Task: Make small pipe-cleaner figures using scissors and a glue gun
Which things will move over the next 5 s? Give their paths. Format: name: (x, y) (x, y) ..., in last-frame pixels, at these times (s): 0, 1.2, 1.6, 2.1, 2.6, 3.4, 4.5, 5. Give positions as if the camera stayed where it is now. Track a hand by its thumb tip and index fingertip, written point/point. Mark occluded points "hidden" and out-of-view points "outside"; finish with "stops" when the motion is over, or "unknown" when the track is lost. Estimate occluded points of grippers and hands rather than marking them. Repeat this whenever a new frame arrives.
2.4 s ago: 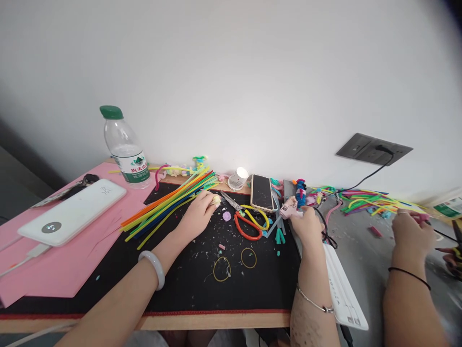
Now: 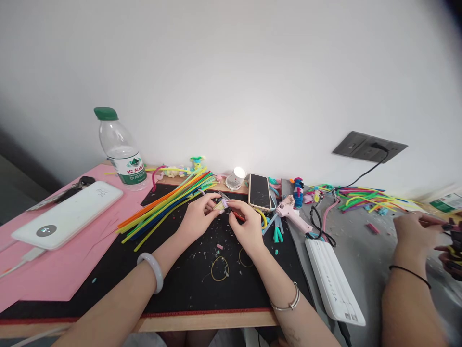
small purple pipe-cleaner coil: (224, 203) (225, 205) (223, 204) (226, 204) (229, 210) hidden hidden (231, 210)
left hand: (221, 210)/(222, 198) (223, 212)/(220, 199) (224, 212)/(218, 199) (225, 213)/(216, 205) (226, 210)/(227, 210) (225, 213)/(224, 214) (226, 213)/(222, 214) (225, 214)/(225, 202)

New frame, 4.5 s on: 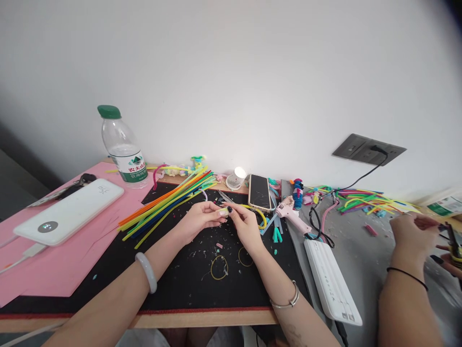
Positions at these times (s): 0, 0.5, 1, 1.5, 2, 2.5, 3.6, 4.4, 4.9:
pale yellow pipe-cleaner figure: (224, 212) (225, 206) (221, 206) (224, 208) (222, 212) (221, 214) (221, 214) (201, 193) (194, 190)
small purple pipe-cleaner coil: hidden (231, 210) (227, 207) (229, 207) (224, 208) (222, 209) (224, 214) (204, 190) (197, 189)
left hand: (226, 212)/(222, 213) (226, 213)/(225, 202) (224, 206)/(222, 199) (226, 212)/(221, 207) (226, 213)/(219, 209) (225, 216)/(219, 212) (225, 217)/(214, 210) (205, 193)/(198, 187) (194, 190)/(194, 184)
right hand: (230, 209)/(223, 204) (232, 212)/(230, 204) (230, 213)/(229, 202) (231, 213)/(227, 204) (230, 214)/(225, 208) (229, 216)/(223, 215) (227, 213)/(220, 209) (235, 212)/(236, 202) (232, 215)/(230, 206)

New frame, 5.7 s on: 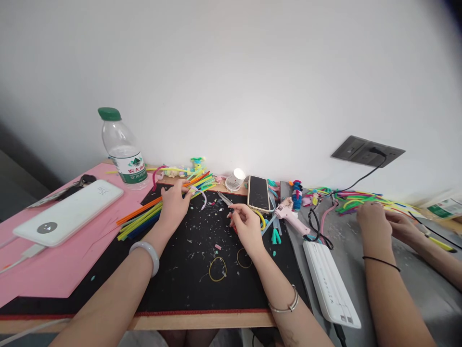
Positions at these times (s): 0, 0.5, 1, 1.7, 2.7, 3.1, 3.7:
pale yellow pipe-cleaner figure: (191, 191) (207, 194) (219, 212) (209, 203) (218, 215) (219, 218) (215, 217)
small purple pipe-cleaner coil: (193, 190) (211, 192) (222, 211) (213, 202) (222, 208) (223, 210) (218, 208)
yellow pipe cleaner: hidden (209, 187) (225, 205) (246, 199) (261, 273) (261, 272) (261, 261)
green pipe cleaner: hidden (210, 185) (190, 207) (185, 208) stops
left hand: (191, 191)/(189, 183) (206, 195)/(207, 187) (218, 212)/(224, 201) (209, 203)/(212, 192) (224, 211)/(224, 205) (224, 214)/(226, 208) (221, 208)/(221, 204)
right hand: (234, 212)/(230, 209) (234, 207)/(231, 202) (242, 202)/(241, 206) (288, 201)/(288, 206) (231, 213)/(233, 216) stops

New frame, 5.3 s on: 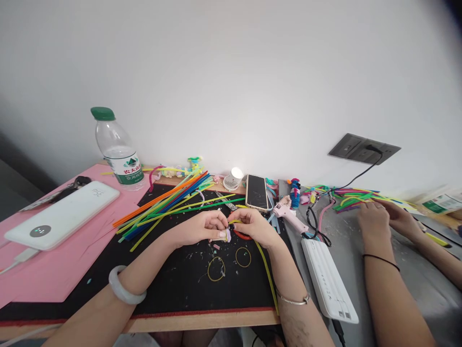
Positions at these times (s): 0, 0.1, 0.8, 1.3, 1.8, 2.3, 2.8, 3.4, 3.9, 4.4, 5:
pale yellow pipe-cleaner figure: (224, 234) (224, 235) (217, 216) (214, 207) (213, 211) (214, 217) (215, 247) (217, 222) (215, 212) (219, 218) (220, 233)
small purple pipe-cleaner coil: (228, 235) (229, 236) (223, 216) (219, 204) (220, 205) (222, 210) (225, 247) (225, 219) (223, 206) (226, 214) (227, 233)
yellow pipe cleaner: (265, 262) (265, 262) (240, 207) (239, 207) (229, 214) (232, 216) (227, 229) (227, 219) (226, 218) (226, 221) (225, 226)
left hand: (229, 235)/(225, 228) (229, 235)/(223, 226) (223, 216)/(217, 212) (218, 205)/(211, 203) (218, 207)/(214, 200) (218, 212)/(218, 207) (220, 243)/(221, 234) (220, 219)/(214, 214) (218, 212)/(216, 206) (219, 219)/(220, 219) (222, 232)/(215, 235)
right hand: (233, 226)/(228, 222) (235, 225)/(227, 220) (231, 217)/(221, 215) (231, 217)/(221, 214) (230, 217)/(227, 217) (230, 219)/(228, 221) (230, 232)/(225, 230) (232, 220)/(227, 218) (228, 224)/(229, 224) (235, 224)/(230, 222) (231, 221)/(225, 220)

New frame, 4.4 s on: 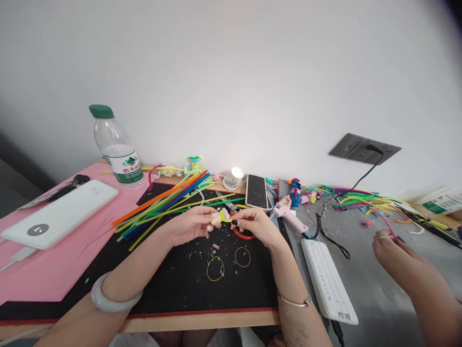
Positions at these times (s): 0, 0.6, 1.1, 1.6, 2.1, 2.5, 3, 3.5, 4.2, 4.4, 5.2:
pale yellow pipe-cleaner figure: (218, 218) (220, 233) (214, 206) (219, 226) (216, 219) (215, 208) (219, 236) (215, 222) (214, 204) (215, 203) (218, 216)
small purple pipe-cleaner coil: (226, 214) (226, 233) (220, 203) (227, 228) (223, 220) (221, 207) (226, 241) (222, 224) (221, 203) (221, 202) (226, 217)
yellow pipe cleaner: (226, 221) (225, 226) (220, 212) (223, 227) (219, 220) (218, 211) (222, 237) (217, 223) (217, 204) (217, 203) (220, 216)
left hand: (218, 218)/(219, 218) (222, 232)/(215, 235) (216, 206)/(211, 209) (221, 223)/(211, 227) (217, 217)/(209, 222) (217, 206)/(207, 211) (220, 230)/(209, 232) (217, 219)/(209, 222) (215, 201)/(206, 208) (215, 199)/(207, 207) (219, 212)/(215, 215)
right hand: (234, 223)/(229, 221) (230, 220)/(224, 220) (227, 220)/(218, 216) (227, 224)/(227, 230) (229, 220)/(227, 226) (225, 224)/(220, 228) (223, 232)/(227, 236) (228, 221)/(230, 227) (222, 221)/(219, 226) (230, 213)/(229, 216) (228, 211)/(229, 223)

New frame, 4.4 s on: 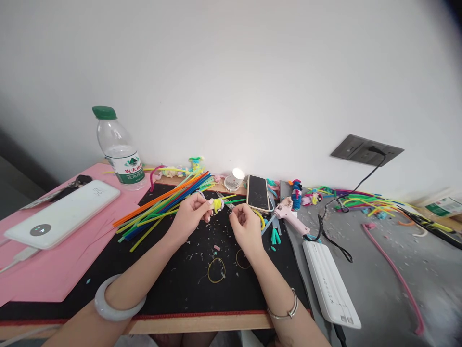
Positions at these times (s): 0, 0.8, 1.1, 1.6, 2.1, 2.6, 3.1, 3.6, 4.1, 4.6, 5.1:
pale yellow pipe-cleaner figure: (216, 204) (219, 217) (223, 234) (221, 224) (219, 216) (220, 212) (222, 211) (223, 212) (221, 212) (204, 195) (210, 197)
small purple pipe-cleaner coil: (222, 203) (227, 218) (229, 237) (229, 228) (229, 220) (228, 212) (229, 209) (229, 207) (226, 206) (208, 188) (215, 192)
yellow pipe cleaner: (218, 204) (222, 217) (225, 234) (223, 225) (221, 215) (223, 212) (224, 210) (225, 210) (223, 209) (206, 192) (212, 195)
left hand: (216, 200)/(208, 208) (221, 213)/(216, 216) (225, 228)/(218, 230) (223, 221)/(220, 221) (221, 211)/(219, 218) (220, 207)/(218, 214) (223, 209)/(219, 214) (224, 218)/(221, 215) (223, 215)/(220, 212) (208, 198)/(205, 197) (212, 200)/(210, 199)
right hand: (231, 215)/(230, 217) (229, 212)/(230, 225) (228, 218)/(232, 225) (229, 217)/(231, 225) (219, 221)/(219, 228) (224, 218)/(229, 206) (224, 216)/(227, 223) (226, 217)/(227, 221) (231, 212)/(230, 221) (264, 205)/(262, 198) (289, 221)/(294, 212)

